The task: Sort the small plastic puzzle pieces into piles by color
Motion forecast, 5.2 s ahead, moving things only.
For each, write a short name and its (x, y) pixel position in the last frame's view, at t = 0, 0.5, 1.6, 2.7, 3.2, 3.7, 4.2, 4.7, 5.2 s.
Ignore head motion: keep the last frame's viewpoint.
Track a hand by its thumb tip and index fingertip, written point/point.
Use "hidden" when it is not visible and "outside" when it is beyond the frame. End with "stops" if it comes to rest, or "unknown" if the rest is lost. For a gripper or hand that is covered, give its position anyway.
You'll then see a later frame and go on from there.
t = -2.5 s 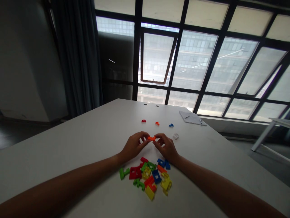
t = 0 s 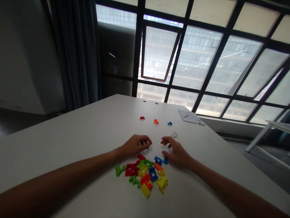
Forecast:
narrow blue puzzle piece: (166, 160) (160, 146) (153, 143) (173, 124) stops
blue puzzle piece with square hole: (158, 160) (158, 160) (158, 160) (158, 160) (152, 155) (151, 141) stops
left hand: (150, 145)/(152, 145) (151, 145)/(153, 141) (151, 144)/(150, 142) (149, 145)/(150, 146) (144, 147)/(151, 145) (150, 145)/(152, 140) stops
right hand: (165, 152)/(162, 141) (163, 149)/(161, 145) (156, 145)/(154, 143) (179, 125)/(174, 120) (158, 157)/(154, 153) (156, 146)/(155, 138) stops

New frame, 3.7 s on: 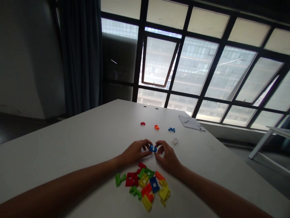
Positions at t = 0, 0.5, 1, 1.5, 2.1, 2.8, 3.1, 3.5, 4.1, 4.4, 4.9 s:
blue puzzle piece with square hole: (153, 148) (153, 149) (154, 148) (154, 148) (161, 137) (172, 132) stops
blue puzzle piece with square hole: (154, 185) (154, 185) (154, 185) (154, 185) (154, 185) (154, 185) (154, 185) (154, 185) (155, 185) (153, 184) (153, 147)
left hand: (152, 152)/(153, 147) (151, 152)/(153, 147) (152, 151)/(152, 147) (152, 151)/(152, 146) (151, 150)/(151, 142) (148, 150)/(151, 150) (148, 150)/(151, 150) (144, 151)/(151, 150) (145, 152)/(151, 151) (145, 152)/(151, 150) (153, 152)/(154, 152)
right hand: (157, 153)/(156, 145) (158, 152)/(157, 145) (158, 152)/(157, 145) (158, 153)/(157, 146) (165, 141)/(164, 136) (178, 132)/(173, 129) (167, 138)/(164, 138) (155, 178)/(153, 176) (155, 182)/(151, 180) (155, 181)/(150, 178) (156, 145)/(153, 144)

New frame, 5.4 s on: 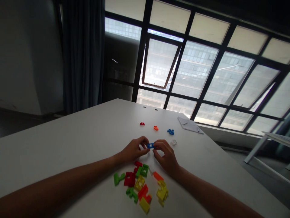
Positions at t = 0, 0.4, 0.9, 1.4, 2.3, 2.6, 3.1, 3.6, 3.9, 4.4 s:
blue puzzle piece with square hole: (151, 146) (151, 147) (152, 146) (152, 147) (176, 134) stops
white puzzle piece: (150, 171) (150, 171) (150, 171) (150, 171) (150, 171) (150, 171) (150, 169) (153, 151) (153, 152) (162, 143)
right hand: (155, 150)/(153, 147) (155, 151)/(155, 145) (155, 151)/(156, 143) (156, 151)/(156, 145) (179, 136)/(177, 133) (176, 133)/(173, 131) (153, 169)/(151, 163) (158, 153)/(155, 149) (157, 153)/(157, 150) (166, 144)/(166, 141)

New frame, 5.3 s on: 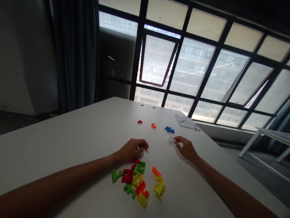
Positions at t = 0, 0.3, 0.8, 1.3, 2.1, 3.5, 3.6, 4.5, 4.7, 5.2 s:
orange puzzle piece: (156, 172) (156, 172) (151, 150) (149, 147) (150, 148) (152, 128) stops
green puzzle piece with square hole: (141, 167) (141, 167) (141, 167) (141, 167) (141, 167) (141, 167) (141, 167) (150, 146) stops
left hand: (143, 149)/(148, 149) (142, 150)/(148, 150) (147, 154)/(148, 147) (147, 148)/(147, 146) (147, 150)/(147, 149) (143, 142)/(144, 139) (142, 139)/(142, 137) (148, 148)/(149, 149) (148, 149)/(147, 145) (147, 152)/(147, 146)
right hand: (176, 142)/(174, 140) (156, 169)/(153, 164) (151, 149)/(152, 147) (149, 151)/(153, 149) (153, 152)/(153, 150) (152, 133)/(150, 134) (148, 145)/(146, 145) (153, 148)/(151, 146) (151, 152)/(151, 145) (153, 152)/(152, 146)

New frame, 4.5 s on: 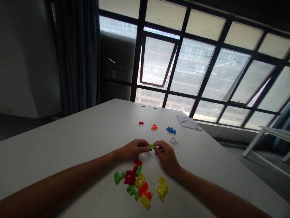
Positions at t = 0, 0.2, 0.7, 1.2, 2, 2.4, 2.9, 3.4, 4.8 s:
green puzzle piece with square hole: (151, 147) (149, 147) (150, 148) (150, 148) (150, 148) (150, 148) (150, 148) (142, 144) (143, 140)
left hand: (150, 149)/(151, 150) (150, 150)/(148, 146) (149, 153)/(149, 147) (149, 153)/(148, 147) (149, 151)/(150, 146) (149, 152)/(149, 137) (149, 151)/(151, 146) (141, 144)/(142, 141) (139, 149)/(143, 144)
right hand: (155, 148)/(153, 147) (153, 153)/(152, 146) (155, 153)/(154, 147) (154, 153)/(154, 147) (155, 153)/(154, 147) (155, 152)/(154, 147) (155, 152)/(154, 147) (157, 150)/(153, 149) (154, 155)/(150, 155)

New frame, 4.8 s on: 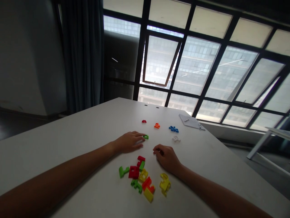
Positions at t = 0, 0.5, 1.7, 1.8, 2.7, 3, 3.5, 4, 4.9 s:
green puzzle piece with square hole: (146, 137) (138, 130) stops
narrow green puzzle piece: (142, 165) (142, 165) (154, 146) (154, 148) (153, 148) (152, 147) (139, 138) (140, 134) (139, 132)
red notched puzzle piece: (140, 160) (140, 160) (140, 160) (140, 160) (140, 160) (140, 160) (140, 160) (140, 160) (151, 159)
left hand: (142, 146)/(146, 141) (138, 136)/(140, 127) (150, 154)/(150, 147) (151, 153)/(152, 143) (150, 149)/(151, 147) (150, 149)/(150, 147) (140, 138)/(138, 137) (138, 138)/(140, 137) (139, 139)/(141, 137)
right hand: (157, 152)/(153, 152) (156, 159)/(143, 158) (157, 148)/(156, 145) (157, 149)/(156, 143) (158, 151)/(156, 144) (158, 150)/(155, 146) (158, 150)/(155, 147) (157, 152)/(153, 151) (155, 156)/(150, 156)

